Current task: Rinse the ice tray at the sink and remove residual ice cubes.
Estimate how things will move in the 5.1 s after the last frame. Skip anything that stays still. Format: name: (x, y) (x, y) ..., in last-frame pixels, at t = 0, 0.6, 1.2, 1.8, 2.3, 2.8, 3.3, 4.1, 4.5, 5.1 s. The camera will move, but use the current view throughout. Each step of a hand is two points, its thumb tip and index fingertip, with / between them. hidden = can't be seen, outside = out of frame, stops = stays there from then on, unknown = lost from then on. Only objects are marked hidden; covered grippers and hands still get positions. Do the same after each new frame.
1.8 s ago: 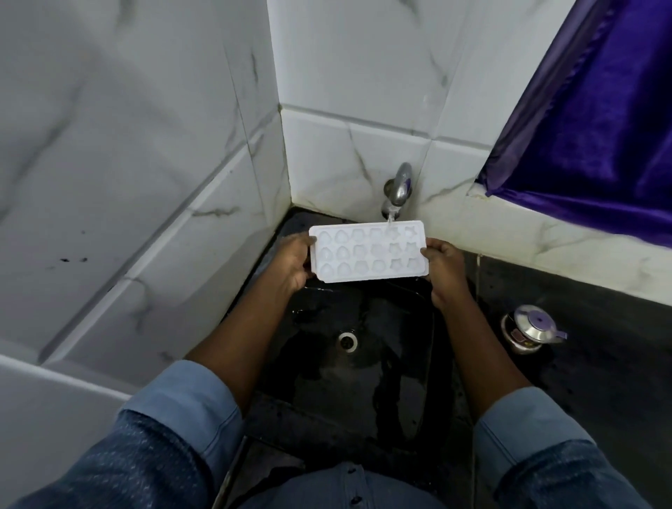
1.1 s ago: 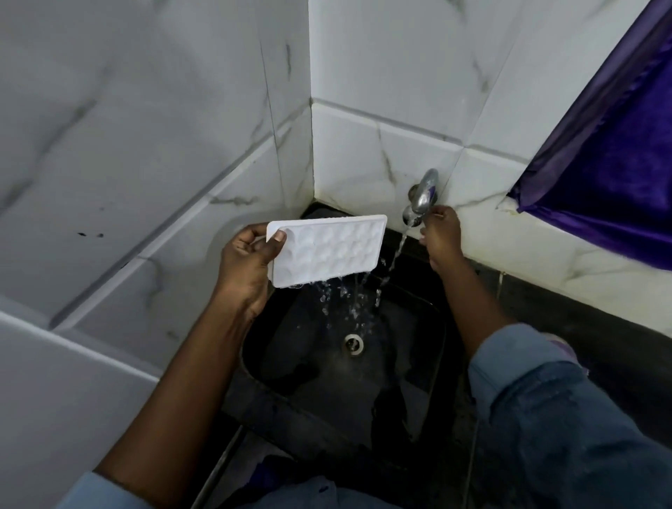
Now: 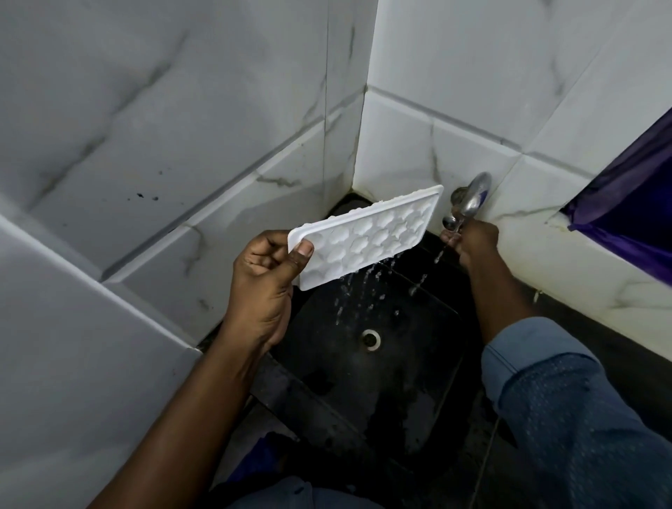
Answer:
white ice tray: (364, 237) (391, 234) (447, 246) (457, 265) (468, 269) (451, 270) (452, 276) (462, 276) (461, 296) (489, 338)
left hand: (309, 244)/(304, 239) (324, 234)/(314, 230) (352, 223)/(351, 186) (340, 220)/(350, 202) (346, 226)/(358, 211) (346, 256)/(348, 208) (348, 264)/(357, 218) (368, 250)/(374, 223) (366, 257)/(375, 243) (387, 250)/(417, 254)
right hand: (452, 220)/(451, 222) (502, 229)/(488, 223) (578, 274)/(565, 268) (588, 311)/(594, 306) (586, 319)/(599, 279) (546, 331)/(582, 291) (562, 314)/(576, 296) (533, 347)/(560, 287) (569, 337)/(576, 319) (627, 349)/(594, 346)

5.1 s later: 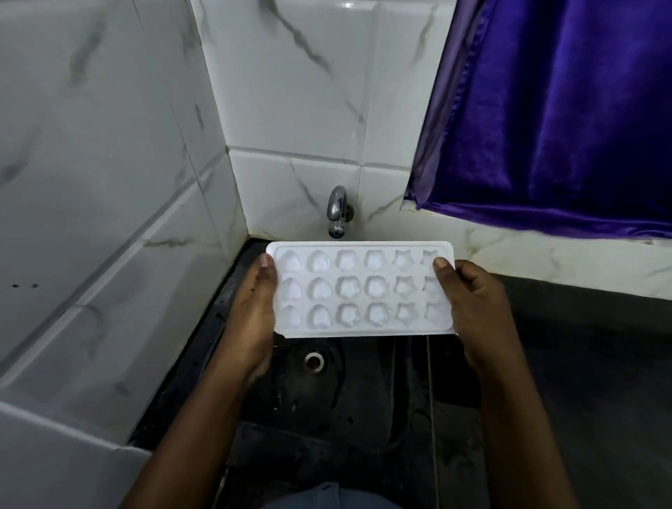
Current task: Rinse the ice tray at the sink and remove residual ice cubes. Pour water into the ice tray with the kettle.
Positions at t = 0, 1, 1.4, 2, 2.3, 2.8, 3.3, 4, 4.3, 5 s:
white ice tray: (362, 289) (365, 322) (373, 316) (410, 292) (414, 304) (417, 328) (419, 343) (432, 349) (434, 346) (434, 354)
small steel kettle: (472, 320) (472, 320) (472, 320) (472, 320) (472, 320) (472, 320) (472, 320) (473, 316) (474, 316) (515, 315)
left hand: (265, 252)/(294, 251) (290, 269)/(326, 280) (283, 262)/(327, 280) (320, 300)/(365, 292) (326, 289)/(365, 290) (345, 297)/(381, 304) (351, 314)/(387, 323) (364, 316)/(397, 327) (362, 315)/(399, 325) (362, 325)/(399, 333)
right hand: (439, 259)/(426, 267) (448, 299)/(433, 304) (427, 314)/(405, 319) (374, 349)/(382, 321) (450, 327)/(415, 324) (505, 325)/(482, 330) (513, 311)/(504, 315) (491, 305)/(487, 325) (486, 305)/(494, 330) (533, 298)/(540, 325)

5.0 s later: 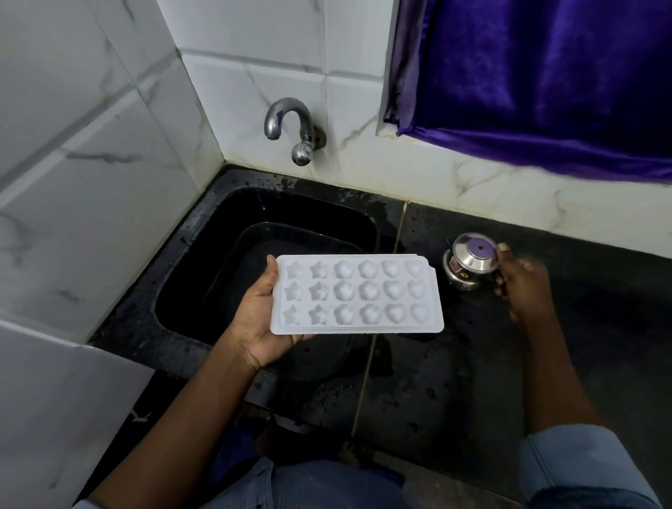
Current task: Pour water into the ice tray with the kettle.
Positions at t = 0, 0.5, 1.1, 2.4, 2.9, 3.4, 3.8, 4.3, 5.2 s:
white ice tray: (357, 294) (370, 310) (359, 315) (358, 310) (357, 312) (354, 313) (350, 311) (334, 302) (331, 304)
small steel kettle: (470, 261) (458, 214) (353, 224) (331, 227) stops
left hand: (277, 256)/(325, 269) (293, 260)/(342, 279) (283, 254)/(331, 280) (278, 250)/(330, 273) (278, 253)/(328, 276) (277, 254)/(326, 278) (270, 253)/(323, 276) (254, 250)/(310, 273) (255, 250)/(307, 272)
right hand: (501, 245)/(498, 276) (495, 175)/(500, 221) (356, 180)/(389, 209) (316, 192)/(368, 199) (311, 195)/(361, 204) (306, 192)/(353, 206) (307, 194)/(354, 207) (313, 198)/(361, 209) (312, 193)/(361, 202)

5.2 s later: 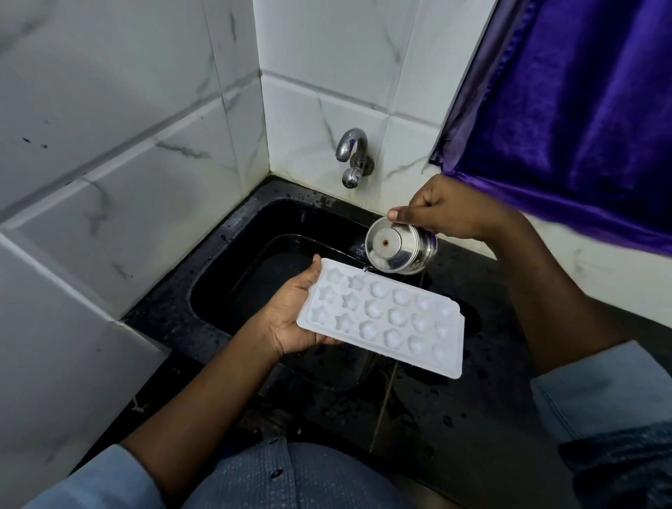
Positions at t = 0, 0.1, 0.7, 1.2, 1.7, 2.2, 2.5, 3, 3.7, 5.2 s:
white ice tray: (383, 316) (381, 314) (367, 306) (367, 308) (367, 307) (358, 300) (356, 300) (353, 300) (348, 293) (332, 286)
small steel kettle: (401, 246) (402, 245) (409, 245) (405, 247) (404, 248) (414, 250) (416, 249) (418, 244) (425, 243) (431, 247)
left hand: (322, 255)/(363, 283) (320, 254)/(360, 281) (308, 248)/(348, 276) (308, 251)/(347, 277) (307, 249)/(346, 277) (301, 245)/(340, 271) (299, 245)/(338, 272) (298, 245)/(336, 272) (288, 240)/(327, 266) (271, 237)/(311, 258)
right hand: (389, 213)/(433, 228) (391, 213)/(433, 228) (397, 213)/(436, 229) (391, 212)/(426, 231) (390, 215)/(428, 234) (402, 217)/(437, 238) (403, 216)/(439, 236) (406, 212)/(441, 231) (413, 211)/(448, 232) (418, 216)/(450, 237)

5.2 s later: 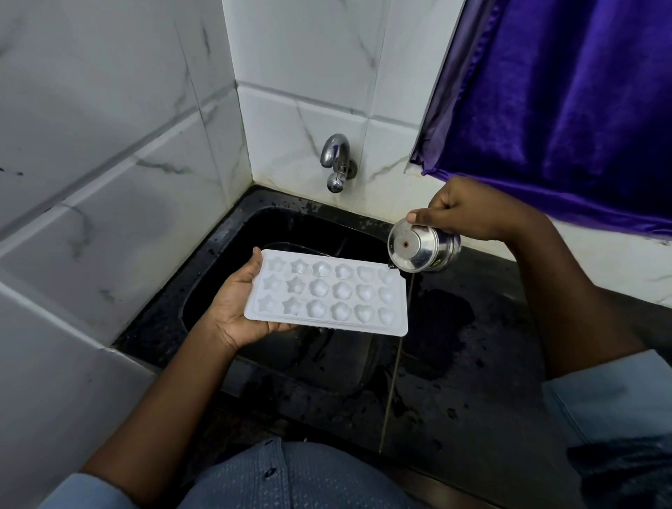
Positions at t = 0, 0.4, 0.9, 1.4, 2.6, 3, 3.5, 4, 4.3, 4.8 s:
small steel kettle: (423, 246) (422, 248) (418, 245) (417, 248) (417, 249) (412, 247) (405, 252) (409, 252) (409, 251) (397, 245)
right hand: (409, 216)/(441, 235) (407, 216)/(434, 237) (401, 215)/(430, 233) (402, 218)/(440, 234) (400, 220)/(438, 235) (395, 215)/(430, 233) (388, 221)/(430, 237) (391, 222)/(428, 242) (392, 220)/(431, 238) (381, 214)/(421, 232)

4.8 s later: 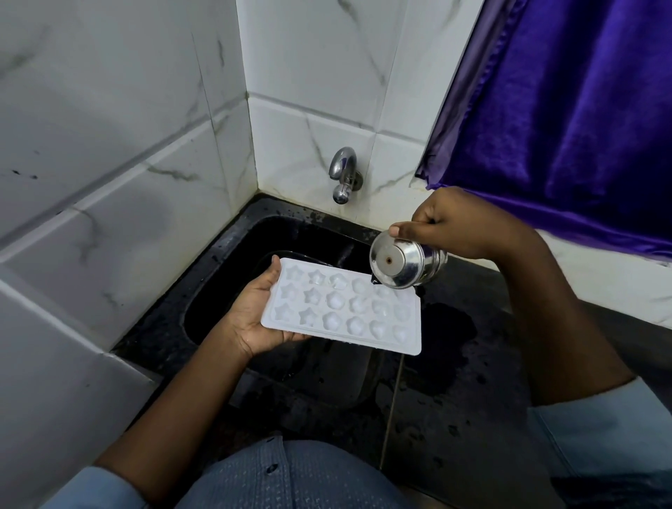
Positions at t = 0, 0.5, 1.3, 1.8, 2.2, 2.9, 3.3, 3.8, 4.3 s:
white ice tray: (344, 304) (345, 303) (345, 302) (352, 305) (351, 305) (352, 305) (356, 308) stops
small steel kettle: (406, 260) (402, 259) (398, 257) (391, 256) (380, 263) (377, 258) (366, 254) (361, 255) (358, 257)
left hand: (283, 255)/(323, 277) (282, 253)/(323, 275) (283, 252)/(324, 275) (291, 254)/(332, 278) (290, 254)/(333, 277) (289, 254)/(332, 277) (295, 257)/(337, 279) (294, 259)/(336, 284) (298, 261)/(339, 284)
right hand: (391, 229)/(430, 248) (386, 228)/(429, 244) (380, 228)/(424, 243) (374, 227)/(420, 241) (361, 235)/(407, 245) (358, 228)/(404, 240) (346, 223)/(391, 236) (341, 224)/(386, 237) (338, 224)/(386, 237)

